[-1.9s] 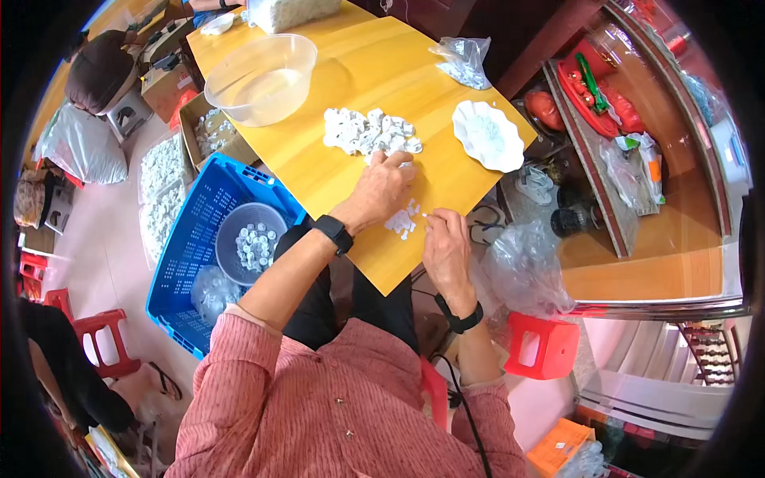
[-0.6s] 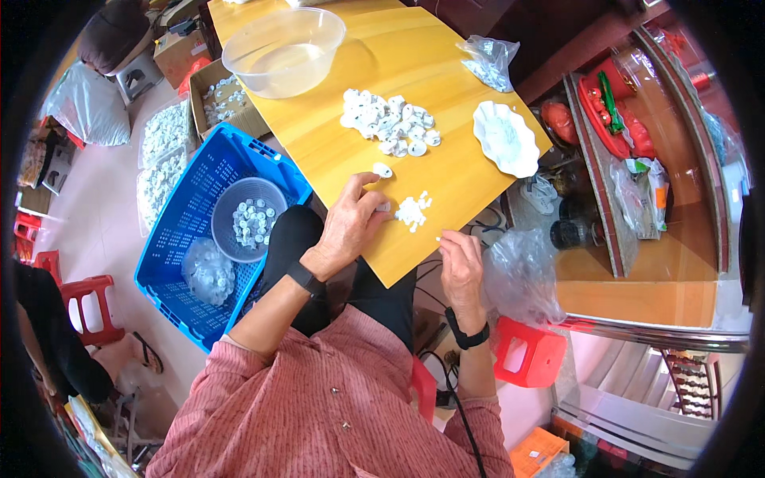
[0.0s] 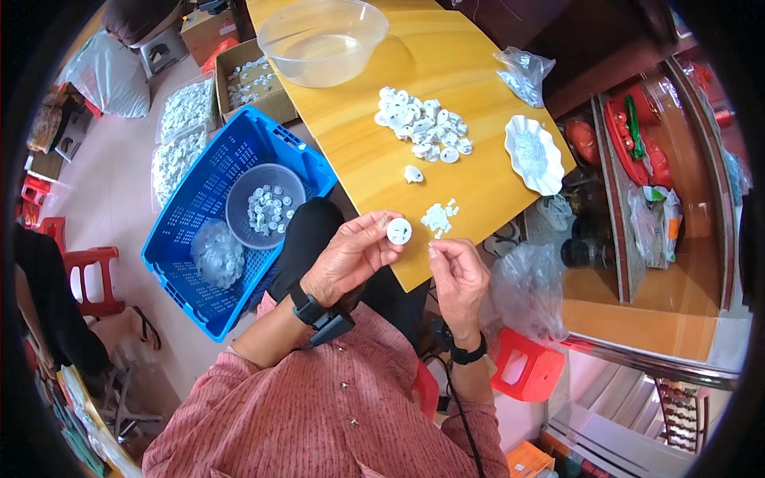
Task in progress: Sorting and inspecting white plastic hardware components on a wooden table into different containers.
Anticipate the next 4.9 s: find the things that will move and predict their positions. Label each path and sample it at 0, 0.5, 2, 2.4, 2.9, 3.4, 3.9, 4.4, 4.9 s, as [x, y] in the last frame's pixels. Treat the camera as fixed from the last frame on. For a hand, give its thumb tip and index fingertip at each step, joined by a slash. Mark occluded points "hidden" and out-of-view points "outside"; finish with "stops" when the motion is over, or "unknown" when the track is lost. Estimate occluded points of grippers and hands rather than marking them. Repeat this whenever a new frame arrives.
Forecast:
round white plastic disc: [399, 231] [396, 237] [388, 248] [387, 248] [387, 250] [387, 250] hidden hidden hidden
tiny white plastic pin: [430, 245] [402, 240] [393, 248] [392, 247] hidden hidden hidden hidden hidden
left hand: [383, 223]/[398, 216] [380, 228]/[395, 223] [382, 230]/[392, 238] [382, 231]/[391, 238] [383, 234]/[391, 240] [380, 233]/[389, 239] [257, 187]/[261, 191] [389, 176]/[385, 165] [420, 183]/[411, 167]
right hand: [434, 251]/[436, 245] [409, 244]/[412, 227] [402, 247]/[406, 229] [399, 249]/[403, 230] [397, 247]/[402, 239] [398, 246]/[407, 232] [443, 245]/[450, 238] [441, 248]/[444, 239] [426, 262]/[440, 246]

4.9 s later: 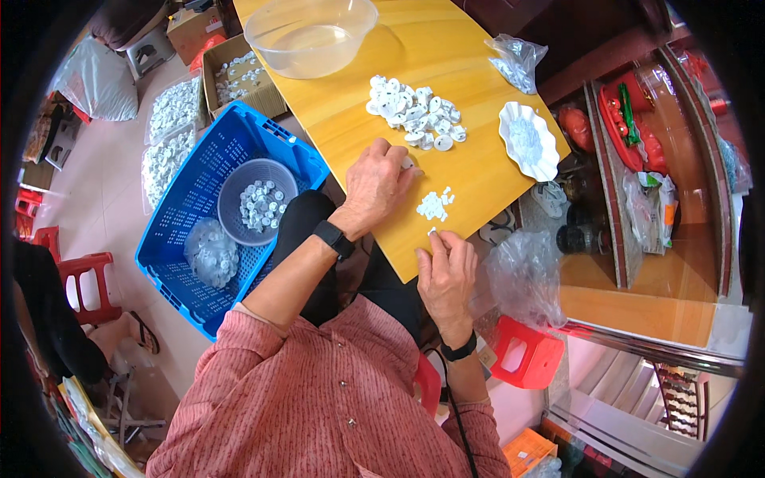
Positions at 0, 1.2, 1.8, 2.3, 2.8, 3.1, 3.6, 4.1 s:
round white plastic disc: [408, 163] [385, 219] [400, 233] [398, 234] [389, 238] [390, 240] [388, 243] [317, 204]
tiny white plastic pin: [432, 232] hidden [415, 234] [407, 233] [398, 237] [399, 238] hidden hidden
left hand: [414, 172]/[405, 156] [381, 222]/[387, 204] [393, 244]/[402, 215] [398, 252]/[401, 220] [391, 255]/[396, 226] [392, 257]/[396, 227] [391, 261]/[396, 232] [326, 215]/[322, 194]
right hand: [424, 252]/[437, 235] [424, 241]/[425, 236] [421, 237]/[420, 233] [410, 237]/[413, 236] [404, 243]/[406, 234] [405, 241]/[410, 237] [402, 243]/[407, 242] [423, 238]/[429, 236]

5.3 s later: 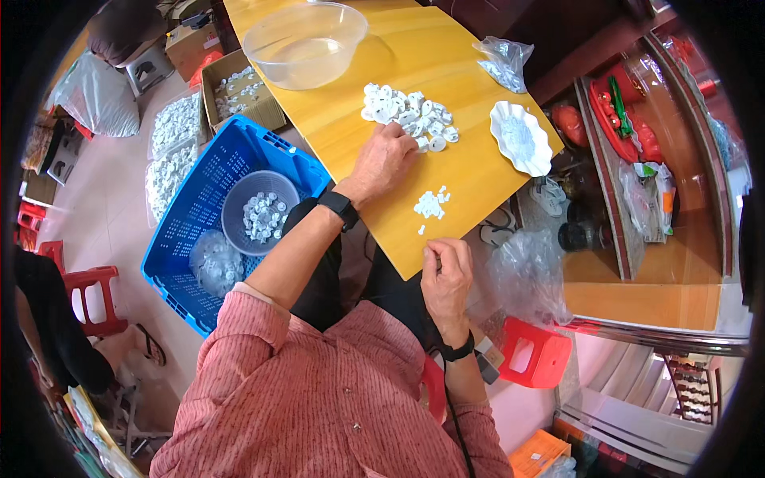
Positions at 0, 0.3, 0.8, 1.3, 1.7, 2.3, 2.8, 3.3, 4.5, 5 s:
round white plastic disc: hidden hidden [386, 194] [388, 212] [397, 228] [396, 231] [394, 231] [392, 232] stops
tiny white plastic pin: [421, 232] hidden hidden hidden [409, 235] [406, 236] [400, 238] hidden [398, 242] hidden
left hand: [411, 155]/[413, 148] [399, 176]/[400, 170] [383, 192]/[389, 189] [377, 214]/[387, 202] [390, 239]/[396, 213] [392, 245]/[397, 216] [390, 243]/[396, 217] [391, 243]/[396, 220] [384, 246]/[393, 220] [386, 247]/[395, 223]
right hand: [428, 251]/[431, 244] [407, 248]/[423, 233] [392, 260]/[422, 236] [396, 265]/[398, 260] [413, 241]/[418, 237] [408, 241]/[416, 238] [402, 243]/[410, 240] stops

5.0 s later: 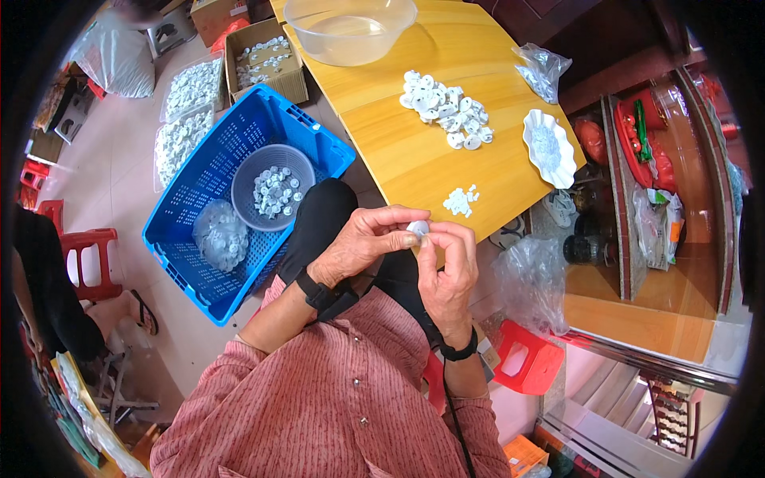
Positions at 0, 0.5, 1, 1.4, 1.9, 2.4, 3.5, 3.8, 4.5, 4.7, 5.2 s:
left hand: [413, 239]/[423, 216] [413, 237]/[425, 221] [413, 242]/[425, 226] [410, 235]/[419, 225] [405, 228]/[412, 217] [404, 230]/[412, 218] [267, 170]/[265, 171] [296, 157]/[293, 153] [451, 157]/[459, 146] [445, 163]/[449, 156] [424, 195]/[429, 186]
right hand: [427, 241]/[435, 237] [428, 240]/[434, 236] [424, 241]/[432, 237] [418, 235]/[426, 234] [421, 233]/[427, 232] [419, 232]/[424, 231] [437, 241]/[442, 240] [437, 240]/[441, 240] [471, 235]/[476, 232] [480, 220]/[483, 205] [472, 235]/[482, 219]

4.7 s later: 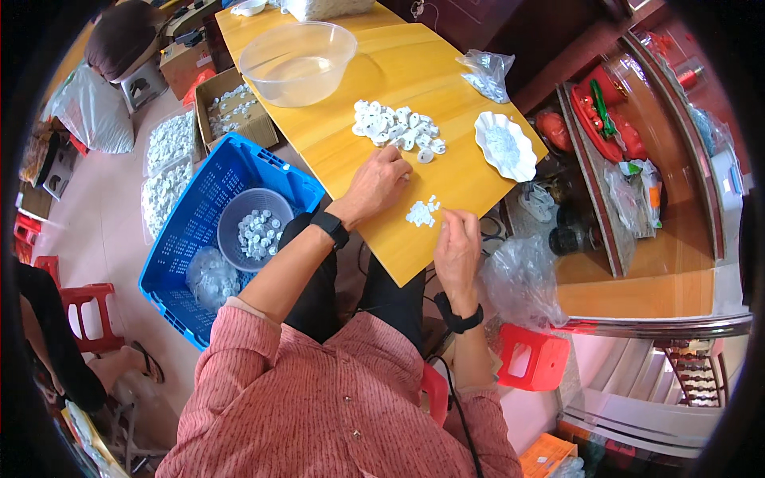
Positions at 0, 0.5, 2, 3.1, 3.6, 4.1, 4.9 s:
round white plastic disc: hidden [390, 208] [389, 247] stops
tiny white plastic pin: [441, 209] hidden [398, 248] [392, 248] stops
left hand: [404, 180]/[407, 173] [388, 213]/[391, 203] [372, 241]/[385, 232] [375, 244]/[384, 235] [376, 244]/[386, 238] [373, 243]/[386, 237] [369, 242]/[382, 234]
right hand: [446, 227]/[446, 212] [442, 243]/[448, 226] [402, 253]/[404, 252] [394, 252]/[399, 252] stops

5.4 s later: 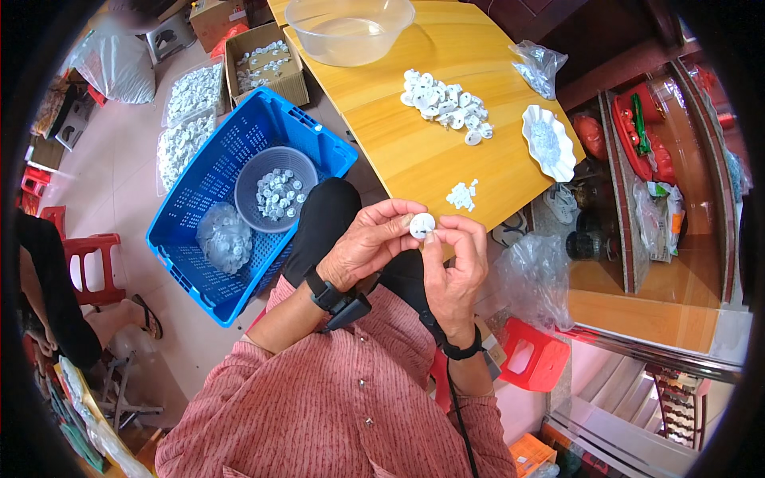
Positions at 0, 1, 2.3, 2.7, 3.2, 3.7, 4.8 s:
round white plastic disc: [422, 225] [425, 229] [419, 223] [414, 220] [310, 162] hidden hidden
left hand: [404, 217]/[420, 208] [414, 224]/[424, 214] [406, 216]/[417, 207] [395, 207]/[413, 202] [298, 160]/[304, 151] [300, 150]/[300, 147] [440, 147]/[448, 138]
right hand: [431, 238]/[440, 235] [436, 236]/[442, 233] [440, 239]/[447, 234] [383, 477]/[359, 467] outside outside [483, 204]/[483, 188]

